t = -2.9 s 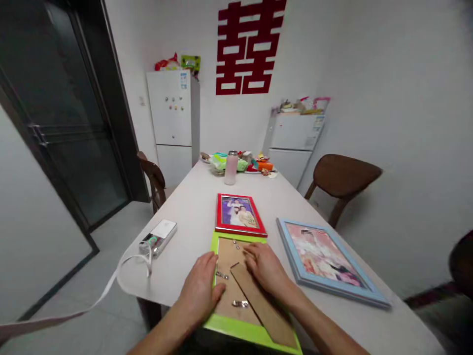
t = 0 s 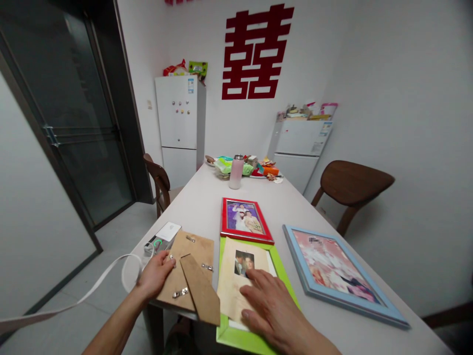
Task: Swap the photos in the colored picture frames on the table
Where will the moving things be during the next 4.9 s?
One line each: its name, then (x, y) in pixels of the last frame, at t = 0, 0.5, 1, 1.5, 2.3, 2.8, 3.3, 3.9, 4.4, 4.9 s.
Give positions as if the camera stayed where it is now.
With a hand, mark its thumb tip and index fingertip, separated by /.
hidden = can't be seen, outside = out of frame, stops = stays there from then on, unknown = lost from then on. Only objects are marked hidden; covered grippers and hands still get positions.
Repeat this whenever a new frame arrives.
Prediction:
green picture frame: (253, 289) (256, 289) (260, 292) (262, 291) (258, 293) (254, 289) stops
blue photo of a woman in a gown: (250, 284) (250, 284) (260, 289) (257, 282) (216, 282) (217, 280) (228, 252) (266, 293) (256, 287) (253, 286)
left hand: (178, 258)/(180, 255) (184, 265)/(186, 249) (253, 321)/(245, 280) (272, 340)/(284, 301) (191, 292)/(189, 267) (213, 314)/(212, 277) (220, 284)/(224, 257) (233, 311)/(234, 274) (243, 335)/(244, 295) (191, 328)/(201, 281)
right hand: (248, 310)/(242, 293) (279, 287)/(277, 280) (290, 283)/(292, 257) (280, 277)/(287, 254) (282, 282)/(283, 267) (245, 275)/(244, 259) (242, 254)/(237, 244) (278, 270)/(267, 257) (269, 266)/(263, 259) (254, 273)/(253, 261)

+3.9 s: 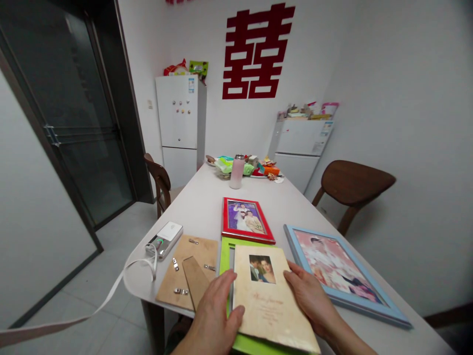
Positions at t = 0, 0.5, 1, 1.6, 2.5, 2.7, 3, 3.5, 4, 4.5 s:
brown backing board with stand: (190, 271) (190, 271) (189, 269) (194, 267) (255, 285) (255, 285) (257, 284) (258, 284) (256, 280) (254, 281)
blue photo of a woman in a gown: (269, 293) (258, 287) (255, 286) (257, 288) hidden hidden hidden hidden hidden hidden
left hand: (236, 311)/(236, 274) (246, 335)/(246, 295) (193, 328)/(203, 281) (178, 300)/(181, 270) (242, 327)/(241, 299) (253, 349)/(244, 302) outside/(244, 303) outside/(244, 302) outside/(246, 302) outside/(247, 306)
right hand: (280, 270)/(269, 257) (271, 266)/(264, 259) (256, 273)/(254, 261) (209, 307)/(201, 274) (280, 334)/(267, 300) (279, 308)/(272, 286) (279, 280)/(274, 280) (281, 282)/(274, 281) (264, 325)/(249, 323) (255, 300)/(241, 292)

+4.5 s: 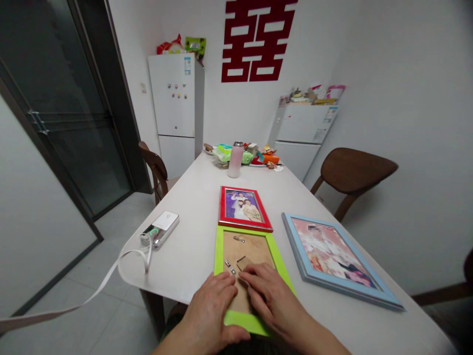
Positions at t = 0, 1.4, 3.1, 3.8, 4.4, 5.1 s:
green picture frame: (249, 273) (250, 278) (265, 242) (348, 241) (332, 247) (332, 247)
blue photo of a woman in a gown: hidden hidden (274, 246) (348, 240) (333, 245) (333, 245)
left hand: (250, 347)/(242, 293) (245, 335)/(237, 303) unknown
right hand: (250, 287)/(236, 280) (241, 231)/(243, 237) (304, 274)/(282, 262) (370, 240)/(362, 242) (347, 236)/(342, 225) (271, 228)/(266, 230)

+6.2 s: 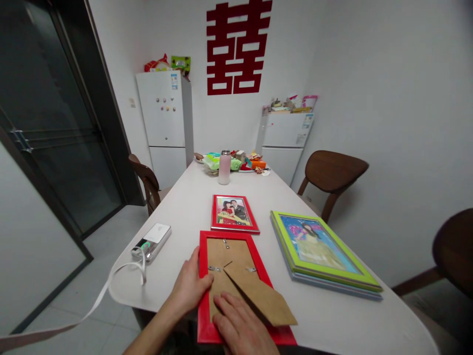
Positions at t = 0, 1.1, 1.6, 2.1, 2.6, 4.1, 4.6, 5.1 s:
red picture frame: (238, 282) (234, 275) (229, 275) (230, 275) (237, 276) (246, 277) (244, 278) (248, 276)
brown backing board with wide stand: (236, 278) (236, 275) (233, 275) (233, 274) (239, 275) (201, 263) (183, 267) (191, 269)
left hand: (211, 273)/(206, 244) (209, 271)/(206, 246) (208, 271)/(206, 247) (209, 272)/(205, 247) (213, 270)/(210, 247) (190, 252)/(192, 247) (174, 257)/(175, 248) (185, 263)/(184, 245)
right hand: (223, 327)/(213, 316) (257, 266)/(251, 266) (220, 267)/(217, 269) (240, 294)/(226, 289) (237, 252)/(233, 250) (246, 269)/(243, 258) (268, 271)/(266, 255) (273, 265)/(272, 243)

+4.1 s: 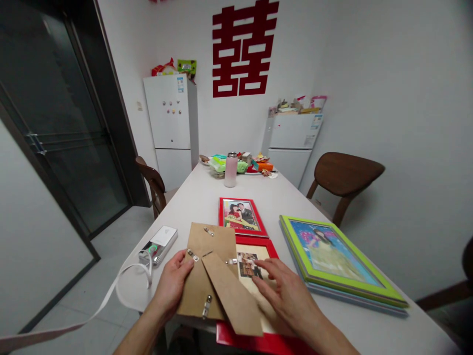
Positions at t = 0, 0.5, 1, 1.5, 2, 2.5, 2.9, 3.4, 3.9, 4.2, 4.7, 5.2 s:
brown backing board with wide stand: (211, 270) (191, 274) (199, 275) (188, 274) stops
purple wedding photo: (257, 281) (257, 281) (257, 281) (252, 270) (213, 275) (215, 277) (217, 276) (228, 256) (254, 273) (268, 283) (258, 279) (254, 281)
left hand: (199, 258)/(200, 252) (182, 262)/(182, 252) (192, 269)/(191, 249) (275, 316)/(282, 272) (188, 286)/(187, 263) (188, 290)/(190, 273) (218, 317)/(218, 280) (222, 285)/(230, 257) (236, 281)/(226, 253) (238, 312)/(233, 276) (245, 331)/(238, 286) (250, 324)/(244, 289)
right hand: (257, 278)/(252, 265) (280, 280)/(277, 263) (285, 274)/(283, 250) (279, 265)/(284, 244) (281, 275)/(276, 261) (271, 273)/(268, 262) (234, 268)/(232, 257) (238, 249)/(231, 240) (266, 261)/(260, 247) (278, 264)/(267, 249) (267, 261)/(260, 248) (264, 263)/(266, 261)

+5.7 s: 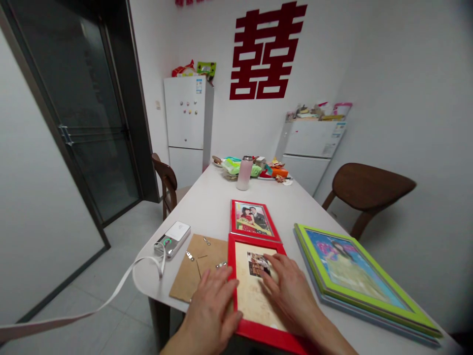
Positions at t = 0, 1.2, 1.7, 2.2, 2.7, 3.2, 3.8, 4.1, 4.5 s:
brown backing board with wide stand: (200, 267) (264, 286) (260, 283) (263, 283) (263, 281) (263, 280) (261, 284) stops
left hand: (235, 315)/(238, 285) (255, 337)/(253, 290) (251, 317)/(250, 293) (269, 354)/(256, 302) (264, 354)/(255, 305) outside/(255, 311) outside/(255, 315) outside/(254, 315) outside/(254, 306)
right hand: (264, 271)/(263, 257) (304, 328)/(285, 300) (289, 326)/(276, 300) (290, 282)/(279, 274) (285, 311)/(268, 301) (279, 331)/(260, 320) (243, 265)/(239, 270) (243, 268)/(240, 276) (254, 246)/(253, 250)

